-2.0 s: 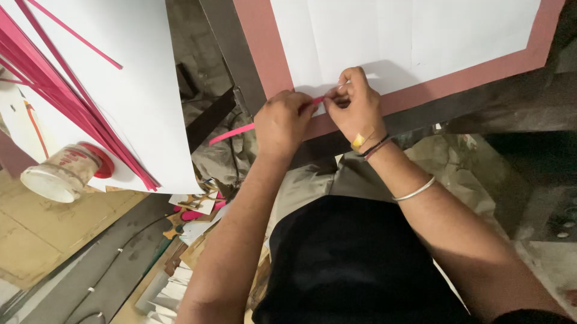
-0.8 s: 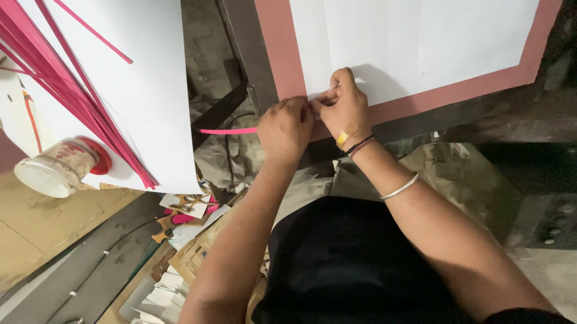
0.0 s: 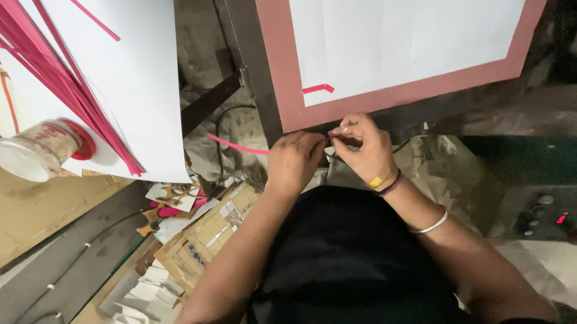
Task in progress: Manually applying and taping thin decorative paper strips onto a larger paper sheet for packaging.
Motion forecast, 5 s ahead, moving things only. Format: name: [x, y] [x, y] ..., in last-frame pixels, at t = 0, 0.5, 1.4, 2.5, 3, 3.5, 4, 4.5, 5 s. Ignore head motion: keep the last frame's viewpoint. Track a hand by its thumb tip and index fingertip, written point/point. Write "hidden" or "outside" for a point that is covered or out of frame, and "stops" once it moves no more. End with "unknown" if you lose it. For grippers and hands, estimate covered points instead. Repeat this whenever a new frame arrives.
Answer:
long pink paper strip: [252, 150] [250, 133] [255, 127] [268, 145] [268, 154] [256, 150] [251, 151] [254, 151] [267, 159]
small metal blade: [343, 131] [350, 115] [362, 89] [352, 118] [360, 126] [357, 107] [364, 81] [362, 81] [345, 113]
left hand: [325, 143]/[321, 140] [330, 132]/[325, 133] [323, 94]/[315, 95] [335, 131]/[334, 121] [347, 139]/[340, 141] [339, 114]/[336, 110] [330, 99]/[327, 98] [330, 100]/[325, 101] [337, 129]/[336, 123]
right hand: [334, 138]/[342, 126] [339, 119]/[359, 108] [338, 94]/[361, 85] [348, 130]/[355, 118] [355, 136]/[365, 124] [354, 118]/[360, 110] [344, 89]/[365, 77] [344, 89]/[362, 78] [343, 128]/[350, 107]

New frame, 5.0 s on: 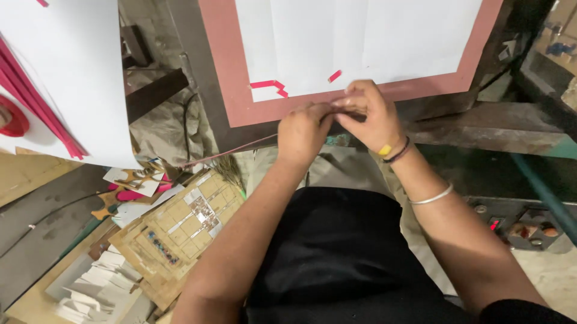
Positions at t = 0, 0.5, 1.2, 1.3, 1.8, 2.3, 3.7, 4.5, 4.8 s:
long pink paper strip: [252, 143] [252, 146] [272, 149] [270, 153] [314, 81] [254, 142] [215, 109] [200, 114] [169, 163]
small metal blade: [343, 99] [351, 90] [362, 77] [362, 79] [355, 70] [360, 66] [350, 70] [314, 73] [329, 94]
left hand: [332, 115]/[331, 109] [337, 114]/[330, 116] [335, 92]/[334, 89] [331, 90]/[330, 86] [317, 85]/[313, 83] [314, 95]/[324, 78] [285, 89]/[281, 90] [282, 103]/[281, 104] [266, 140]/[259, 135]
right hand: [338, 115]/[348, 92] [345, 103]/[362, 91] [346, 88]/[365, 76] [346, 85]/[361, 75] [341, 79]/[361, 67] [341, 75]/[364, 61] [337, 77]/[358, 68] [296, 83]/[317, 70] [313, 89]/[325, 81]

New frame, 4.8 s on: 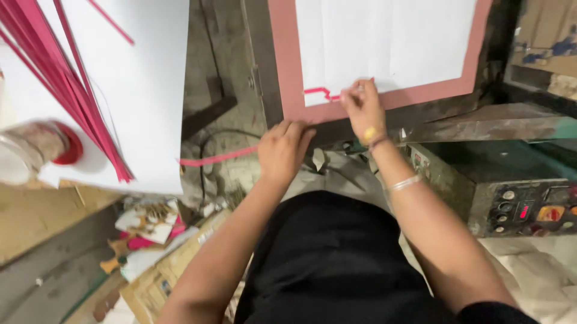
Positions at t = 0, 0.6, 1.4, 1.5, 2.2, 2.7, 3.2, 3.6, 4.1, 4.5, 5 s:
long pink paper strip: [230, 155] [297, 116] [332, 110] [341, 100] [351, 87] [351, 92] [358, 83] [351, 92] [350, 93] [330, 107] [330, 108]
small metal blade: [357, 98] [392, 127] [426, 60] [427, 60] [431, 59] [429, 56] [427, 63] [426, 69] [427, 64] [427, 60] [431, 58]
left hand: [312, 131]/[306, 128] [376, 134]/[373, 131] [420, 58]/[412, 49] [415, 52]/[412, 44] [411, 45]/[410, 36] [409, 45]/[406, 36] [412, 43]/[408, 33] [412, 81]/[409, 79] [407, 62]/[402, 63] [401, 54]/[395, 56] [400, 54]/[395, 56]
right hand: [342, 96]/[352, 89] [386, 136]/[398, 126] [415, 68]/[432, 58] [414, 64]/[437, 53] [410, 61]/[434, 56] [408, 56]/[432, 52] [412, 62]/[427, 58] [421, 76]/[433, 63] [411, 70]/[428, 69] [412, 62]/[431, 59] [409, 59]/[435, 53]

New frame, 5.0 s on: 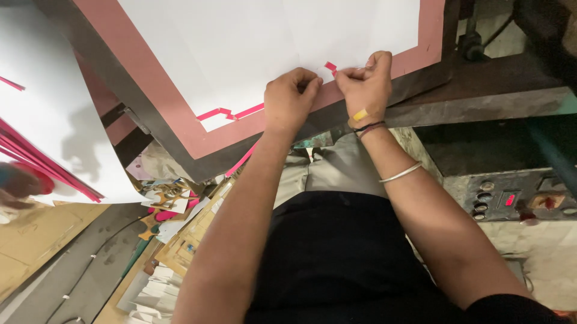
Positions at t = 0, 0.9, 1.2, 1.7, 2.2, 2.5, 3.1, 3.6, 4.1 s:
long pink paper strip: [243, 159] [268, 141] [288, 143] [365, 80] [358, 54] [306, 126] [293, 119] [295, 115] [292, 114]
small metal blade: [364, 69] [362, 105] [372, 91] [389, 67] [405, 45] [403, 48] [388, 77] hidden hidden
left hand: [318, 80]/[314, 80] [348, 118]/[344, 117] [365, 112]/[363, 109] [378, 76]/[373, 68] [366, 56]/[359, 43] [375, 50]/[362, 46] [368, 83]/[368, 71] [371, 88]/[369, 85] [367, 75]/[364, 73]
right hand: [339, 71]/[367, 63] [359, 115]/[372, 103] [379, 98]/[396, 91] [386, 76]/[407, 65] [383, 51]/[408, 44] [378, 50]/[405, 46] [381, 83]/[394, 68] [390, 79]/[411, 72] [394, 63]/[418, 62]

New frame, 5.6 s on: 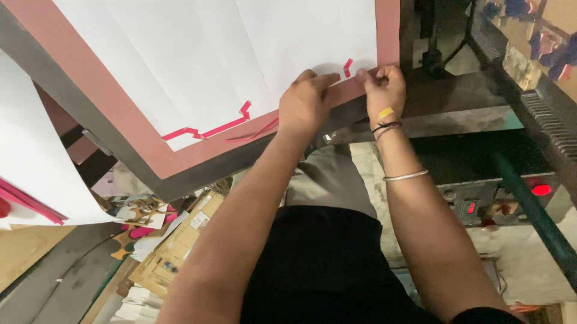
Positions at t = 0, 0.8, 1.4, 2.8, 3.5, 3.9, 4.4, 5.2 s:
long pink paper strip: [265, 129] [276, 118] [320, 90] [254, 127] [336, 100] [371, 57] [373, 49] [360, 57]
small metal blade: hidden [372, 62] [366, 63] [327, 79] [359, 91] [382, 68] [410, 41] [376, 46]
left hand: [326, 90]/[337, 76] [336, 78]/[329, 73] [305, 102]/[298, 104] [308, 102]/[305, 104] [337, 103]/[339, 96] [364, 59]/[362, 61] [369, 51]/[364, 54] [358, 58]/[351, 60]
right hand: [359, 71]/[378, 76] [350, 72]/[373, 60] [349, 72]/[371, 64] [312, 86]/[330, 81] [351, 102]/[361, 88] [386, 52]/[407, 46] [381, 43]/[408, 36] [363, 53]/[385, 39]

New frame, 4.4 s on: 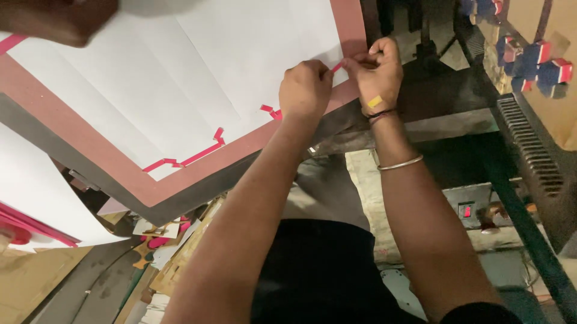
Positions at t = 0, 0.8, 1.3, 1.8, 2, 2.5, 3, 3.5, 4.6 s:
long pink paper strip: [336, 67] [323, 77] [294, 96] [263, 117] [261, 110] [261, 107] [251, 119] [247, 115] [226, 129]
small metal blade: [373, 56] [338, 64] hidden hidden hidden [286, 88] [282, 90] [279, 92] [245, 109]
left hand: [329, 71]/[326, 74] [319, 79]/[314, 80] [324, 90]/[321, 83] [255, 125]/[258, 116] [254, 113]/[250, 109] [257, 112]/[251, 106] [234, 135]/[231, 135] [228, 127]/[224, 129] [235, 148]/[232, 146]
right hand: [346, 59]/[371, 51] [327, 71]/[345, 57] [326, 71]/[345, 61] [305, 91]/[317, 80] [278, 96]/[284, 85] [269, 100]/[286, 86] [271, 102]/[288, 88] [267, 102]/[280, 89] [230, 120]/[250, 102]

